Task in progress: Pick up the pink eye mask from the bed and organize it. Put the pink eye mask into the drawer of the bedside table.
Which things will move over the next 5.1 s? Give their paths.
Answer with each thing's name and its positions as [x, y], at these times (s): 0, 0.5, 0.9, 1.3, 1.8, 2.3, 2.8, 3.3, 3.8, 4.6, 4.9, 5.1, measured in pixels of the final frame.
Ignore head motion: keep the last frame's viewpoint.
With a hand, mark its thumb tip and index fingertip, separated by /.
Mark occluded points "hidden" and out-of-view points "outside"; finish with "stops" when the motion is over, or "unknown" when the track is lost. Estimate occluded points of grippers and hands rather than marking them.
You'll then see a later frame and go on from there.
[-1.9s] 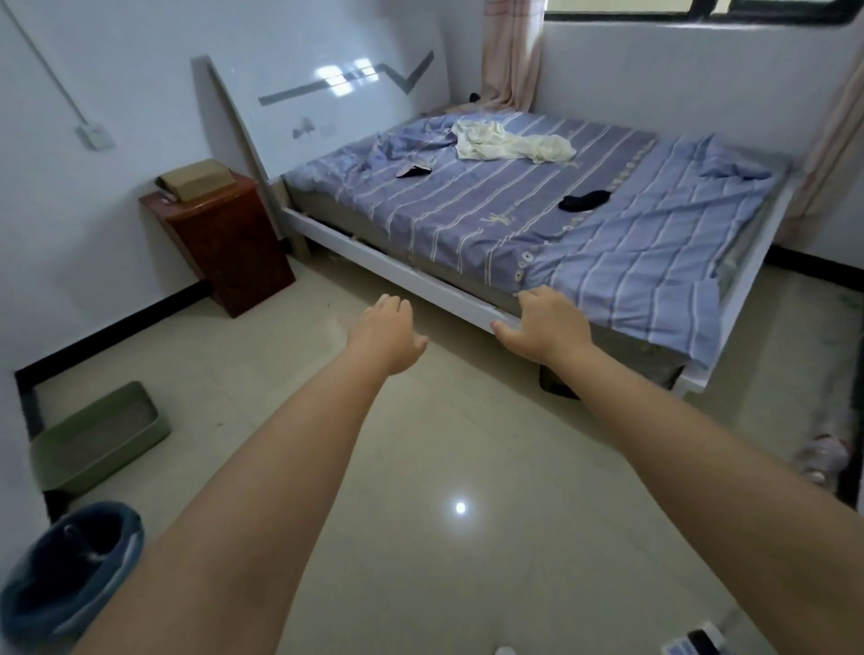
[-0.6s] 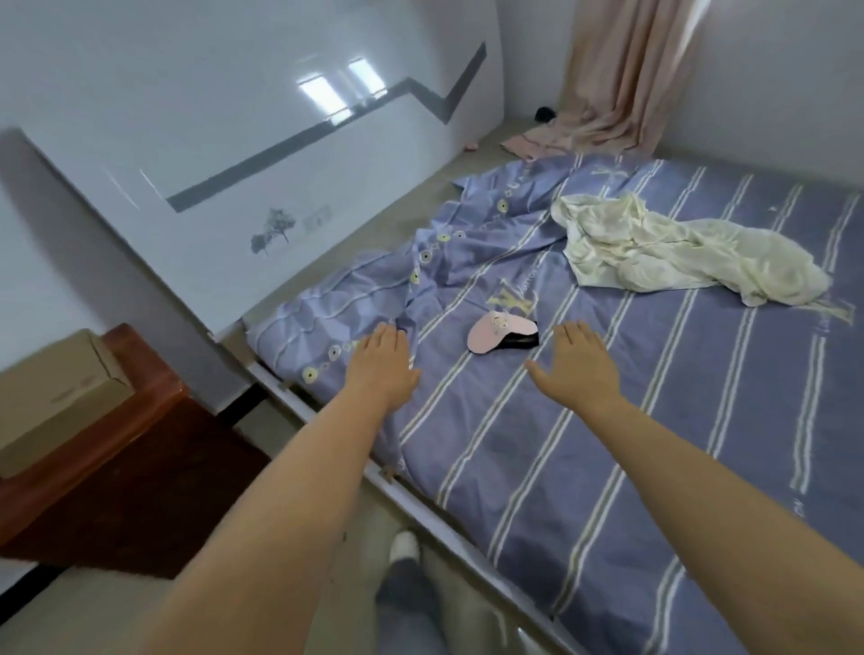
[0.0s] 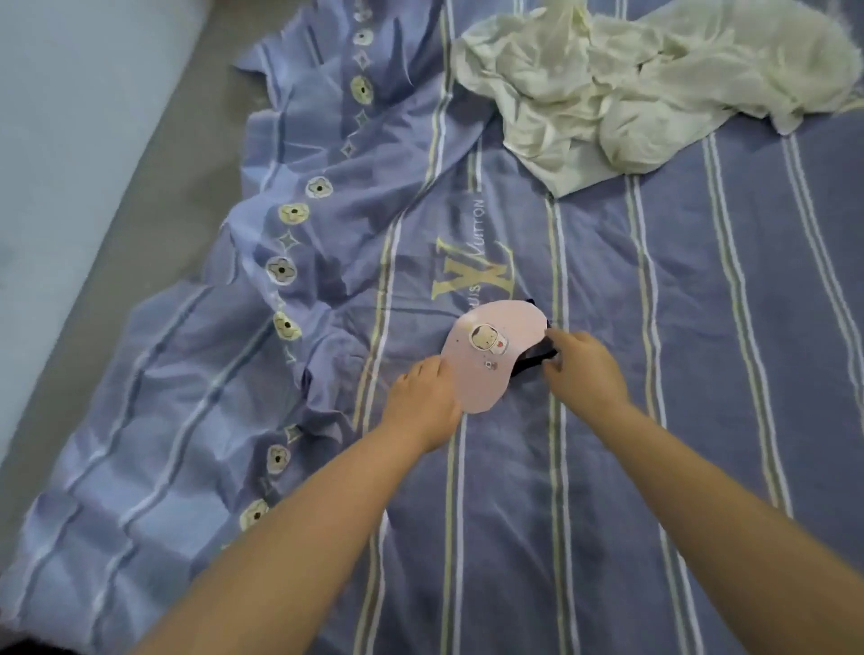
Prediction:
pink eye mask: [491, 351] [500, 360] [497, 332] [546, 314] hidden hidden hidden hidden hidden outside outside outside
left hand: [451, 390]/[444, 366] [467, 340]/[477, 320] [450, 338]/[457, 345] [499, 353]/[515, 316] unknown
right hand: [551, 359]/[548, 336] [542, 345]/[533, 335] [549, 379]/[539, 352] [611, 361]/[603, 378] unknown

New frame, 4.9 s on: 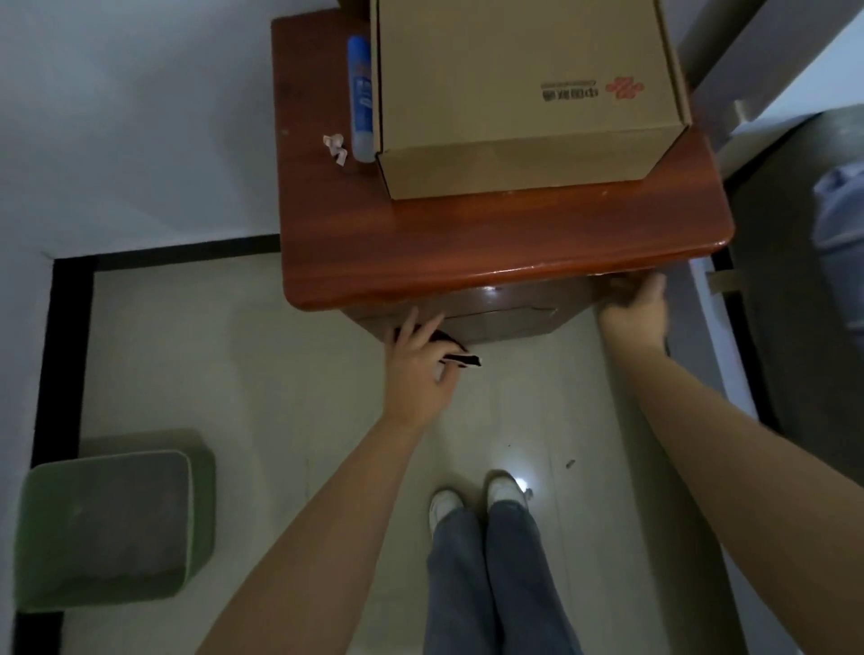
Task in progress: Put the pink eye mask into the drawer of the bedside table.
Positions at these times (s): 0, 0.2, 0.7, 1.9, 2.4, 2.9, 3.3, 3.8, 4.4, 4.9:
pink eye mask: [456, 355] [405, 343] [405, 315] [422, 345] [419, 323] [419, 323] [419, 323] [419, 323] [419, 323] hidden
wooden drawer with red-brown front: [491, 293] [488, 296] [492, 295] [515, 353] [515, 358] [498, 302] [505, 303] [511, 314] [534, 349] [534, 349]
left hand: [435, 355]/[445, 347] [377, 345]/[378, 335] [381, 321]/[378, 304] [375, 350]/[382, 335] [443, 442]/[436, 409] [416, 330]/[398, 268] [407, 335]/[373, 328] [371, 368]/[321, 341] [571, 415]/[595, 353] unknown
right hand: [597, 308]/[627, 270] [600, 312]/[631, 287] [601, 264]/[672, 240] [554, 422]/[549, 404] [552, 422]/[547, 408] [526, 311]/[537, 238] [545, 326]/[561, 329] [640, 318]/[680, 284] [687, 432]/[733, 378] unknown

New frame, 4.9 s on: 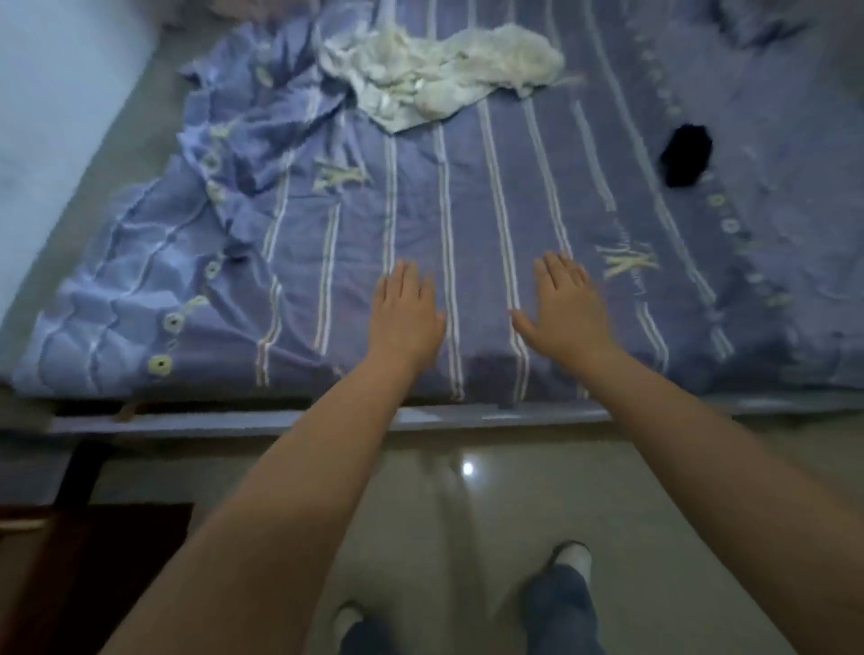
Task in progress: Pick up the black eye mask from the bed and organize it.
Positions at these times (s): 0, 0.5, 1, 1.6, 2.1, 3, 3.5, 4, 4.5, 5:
black and purple eye mask: [686, 154] [686, 154] [686, 154] [689, 156] outside outside outside outside outside [824, 18]
left hand: [442, 307]/[422, 267] [776, 167]/[756, 133] [725, 140]/[702, 142] [674, 162]/[655, 156] outside outside outside outside outside [762, 25]/[767, 19]
right hand: [514, 306]/[541, 253] outside [805, 160]/[813, 144] [726, 197]/[726, 186] outside outside outside outside outside outside/[808, 4]

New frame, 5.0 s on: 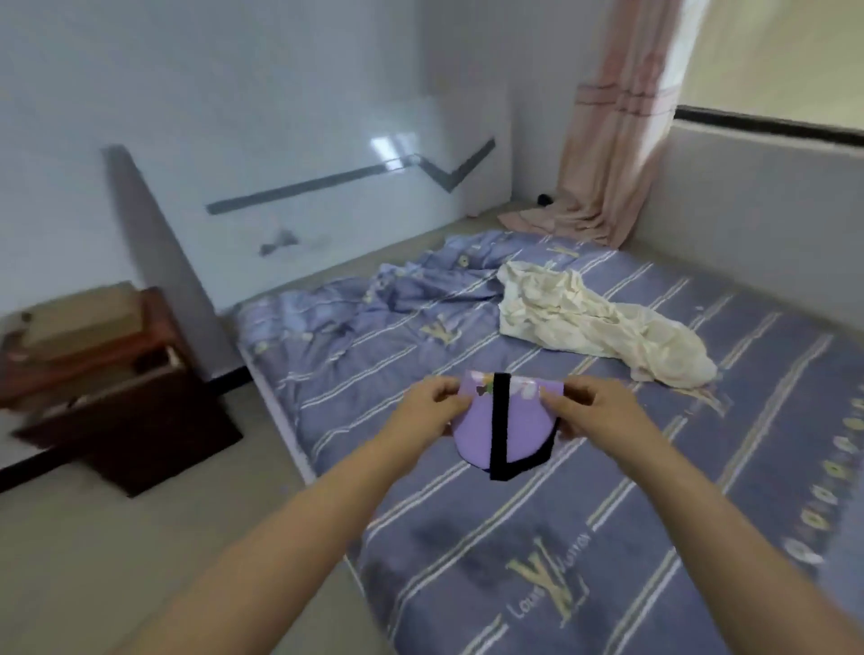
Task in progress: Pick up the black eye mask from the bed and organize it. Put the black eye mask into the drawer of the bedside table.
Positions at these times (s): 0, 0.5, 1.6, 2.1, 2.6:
black and purple eye mask: [505, 423] outside [117, 398] [90, 382] hidden
left hand: [468, 394]/[480, 394] outside [66, 416]/[63, 412] [56, 417]/[41, 394] [69, 395]/[56, 375]
right hand: [541, 396]/[541, 414] [15, 380]/[23, 389] [128, 378]/[136, 383] [121, 387]/[106, 362] [115, 378]/[106, 359]

